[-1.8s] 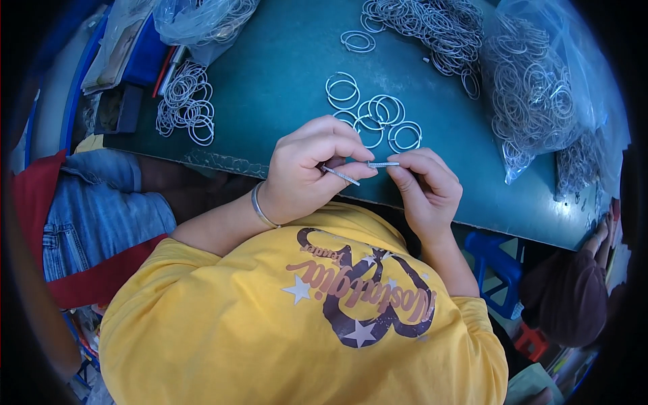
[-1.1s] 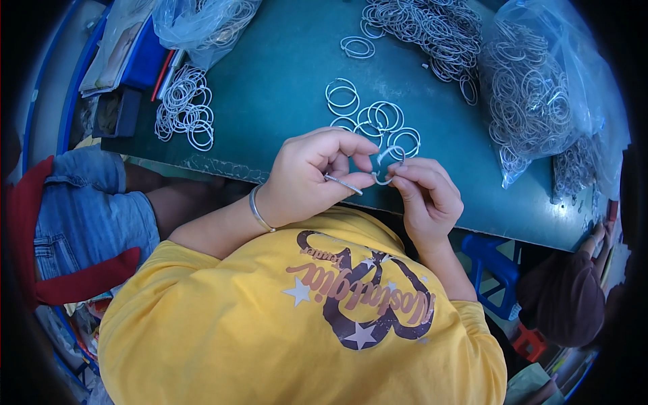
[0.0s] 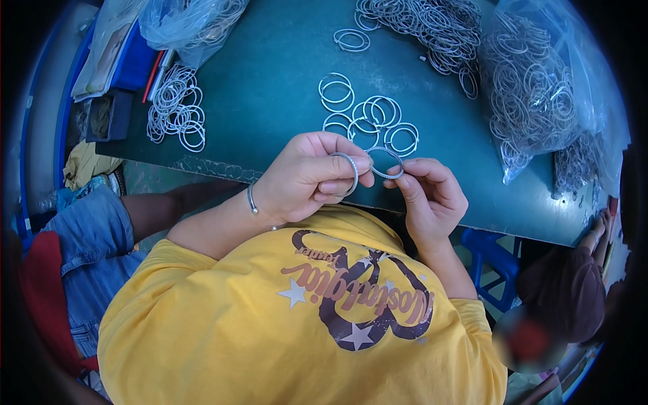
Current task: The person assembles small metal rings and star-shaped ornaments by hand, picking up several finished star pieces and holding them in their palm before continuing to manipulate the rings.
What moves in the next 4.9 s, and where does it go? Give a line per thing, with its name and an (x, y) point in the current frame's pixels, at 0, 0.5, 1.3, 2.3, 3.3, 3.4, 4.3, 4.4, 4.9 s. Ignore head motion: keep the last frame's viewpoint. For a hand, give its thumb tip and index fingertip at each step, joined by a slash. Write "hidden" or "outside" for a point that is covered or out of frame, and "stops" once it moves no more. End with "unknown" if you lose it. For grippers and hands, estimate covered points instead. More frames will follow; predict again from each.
silver metal ring: (385, 163) (395, 165) hidden hidden (268, 108) stops
pair of silver metal rings: hidden hidden hidden (364, 116) (380, 137) (379, 140) (386, 153) stops
left hand: (358, 161)/(362, 163) (365, 185)/(364, 156) outside (360, 125)/(357, 99) (362, 153)/(360, 131) (364, 158)/(364, 135) (368, 165)/(371, 144) stops
right hand: (396, 175)/(405, 164) (406, 170)/(411, 166) (353, 124)/(358, 122) (382, 116)/(385, 104) (393, 143)/(395, 135) (395, 150)/(399, 143) (395, 160)/(398, 146) (399, 159)/(401, 146) (421, 158)/(411, 149)

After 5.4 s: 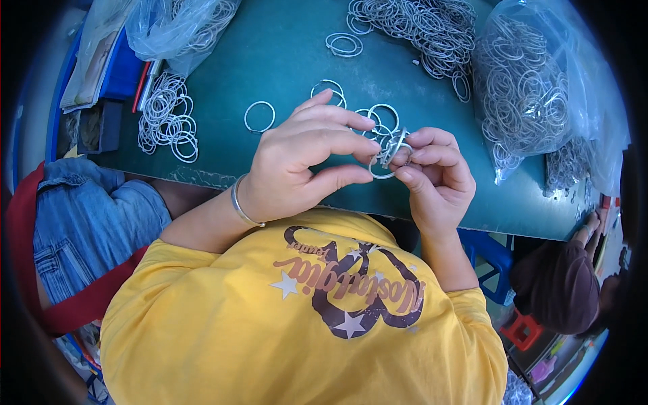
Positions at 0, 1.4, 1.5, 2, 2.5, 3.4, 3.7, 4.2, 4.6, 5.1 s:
pair of silver metal rings: (390, 155) (369, 150) (371, 148) (364, 164) (351, 150) (321, 146) (329, 151) (331, 159) (331, 158) (341, 161)
left hand: (359, 170)/(370, 147) (341, 139)/(346, 125) (341, 142)/(346, 129) (339, 153)/(347, 142) (334, 148)/(337, 133) (318, 128)/(315, 122) (323, 151)/(324, 143) (326, 153)/(328, 148) (325, 153)/(329, 147) (333, 153)/(339, 143)
right hand: (400, 171)/(413, 153) (371, 160)/(376, 146) (367, 162)/(374, 148) (365, 160)/(380, 138) (361, 147)/(362, 141) unknown

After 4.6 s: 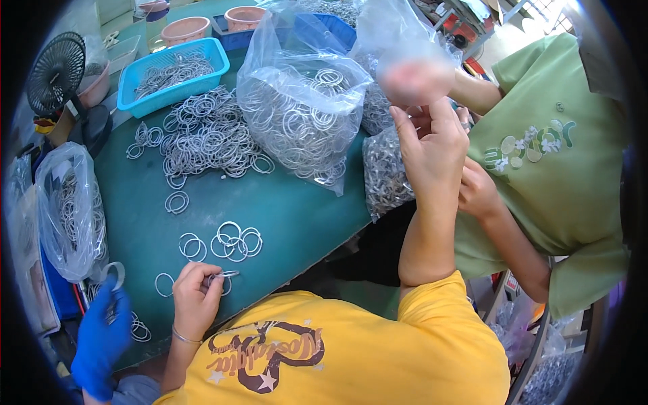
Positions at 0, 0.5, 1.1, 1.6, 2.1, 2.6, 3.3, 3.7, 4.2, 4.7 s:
silver star ornament: hidden (315, 177) (305, 207) (301, 198) (303, 195) (272, 235) (232, 228) (73, 217) (43, 248) hidden
left hand: (218, 279)/(216, 273) (221, 276)/(218, 267) (209, 273)/(215, 263) (203, 273)/(213, 266) (207, 274)/(216, 267) (242, 255)/(240, 242) (196, 247)/(200, 235) (58, 254)/(57, 243) (36, 286)/(33, 277) (36, 288)/(33, 280)
right hand: (397, 111)/(412, 99) (325, 185)/(322, 171) (307, 221)/(326, 186) (309, 209)/(306, 195) (313, 199)/(306, 199) (271, 245)/(270, 236) (262, 251)/(256, 246) (342, 173)/(337, 164) (292, 197)/(288, 187) (269, 229)/(264, 223)

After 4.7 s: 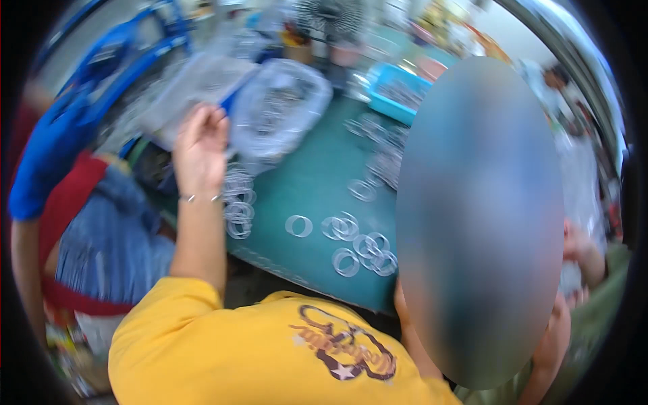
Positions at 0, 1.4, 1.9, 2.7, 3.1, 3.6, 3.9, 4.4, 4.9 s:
silver star ornament: hidden hidden hidden hidden hidden (331, 184) (331, 184) (375, 250) (373, 255)
handful of silver star ornaments: hidden (535, 288) (540, 262) (456, 225) (366, 252) (371, 258) (370, 263) (365, 262) (364, 267)
silver star ornament: hidden hidden hidden hidden hidden hidden (386, 272) (398, 282) (402, 275)
left hand: (198, 112)/(202, 106) (518, 295)/(533, 281) (555, 258)/(553, 256) (466, 196)/(481, 213) (365, 231)/(379, 236) (367, 238)/(389, 238) (362, 240)/(386, 244) (362, 234)/(390, 237) (360, 239)/(387, 243)
right hand: (404, 267)/(407, 260) (391, 282)/(398, 276) (392, 281)/(398, 276) (401, 277)/(406, 273) (400, 276)/(411, 266) (388, 276)/(396, 268) (392, 278)/(399, 275) (400, 291)/(409, 285) (417, 278)/(411, 272)

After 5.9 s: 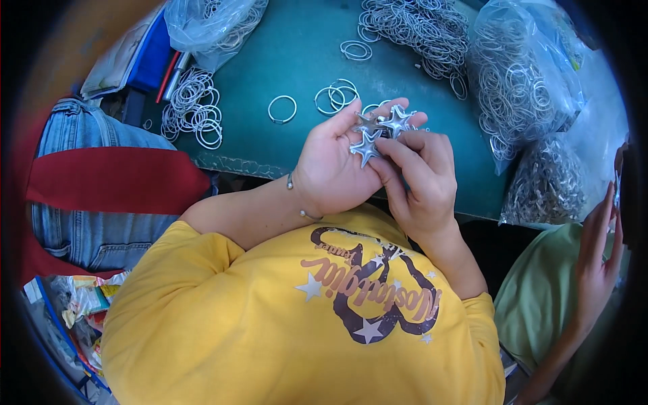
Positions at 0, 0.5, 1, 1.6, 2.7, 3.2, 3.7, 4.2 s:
silver star ornament: (396, 122) (378, 105) outside outside outside (462, 66) (389, 95) (414, 106)
handful of silver star ornaments: (373, 138) (360, 123) (360, 116) (361, 119) (360, 114) (372, 106) (370, 118) (373, 115)
left hand: (358, 102)/(408, 104) (337, 92)/(383, 83) (328, 90)/(374, 81) (332, 92)/(376, 84) (327, 90)/(372, 79) (333, 75)/(386, 68) (346, 85)/(394, 78) (346, 83)/(395, 79)
right hand: (378, 165)/(384, 144) (390, 120)/(396, 108) outside outside (401, 2)/(391, 7) (484, 60)/(466, 47) (399, 112)/(402, 97) (428, 113)/(432, 107)

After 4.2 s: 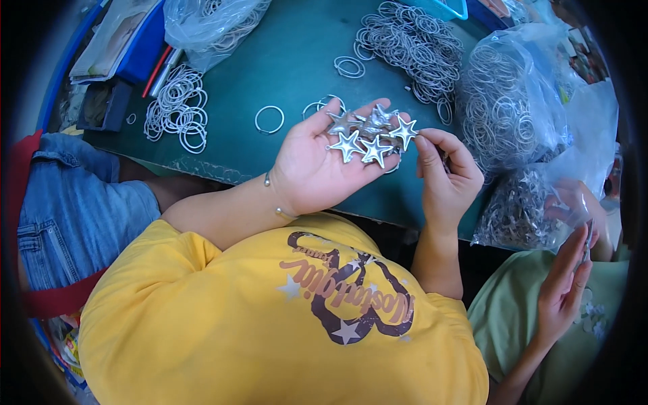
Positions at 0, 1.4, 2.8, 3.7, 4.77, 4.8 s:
silver star ornament: (404, 132) (438, 136) (420, 143) (428, 146) (482, 188) (482, 187)
handful of silver star ornaments: (361, 136) (371, 135) (368, 143) (371, 144) stops
silver star ornament: (587, 243) (587, 243) (587, 243) (587, 243) (587, 243) (503, 148)
left hand: (339, 101)/(388, 101) (344, 98)/(392, 102) (344, 103)/(391, 109) (342, 102)/(393, 110) stops
right hand: (416, 139)/(421, 133) (451, 134)/(449, 130) (432, 137)/(427, 143) (445, 136)/(438, 149) (501, 173)/(503, 154) (503, 170)/(504, 153)

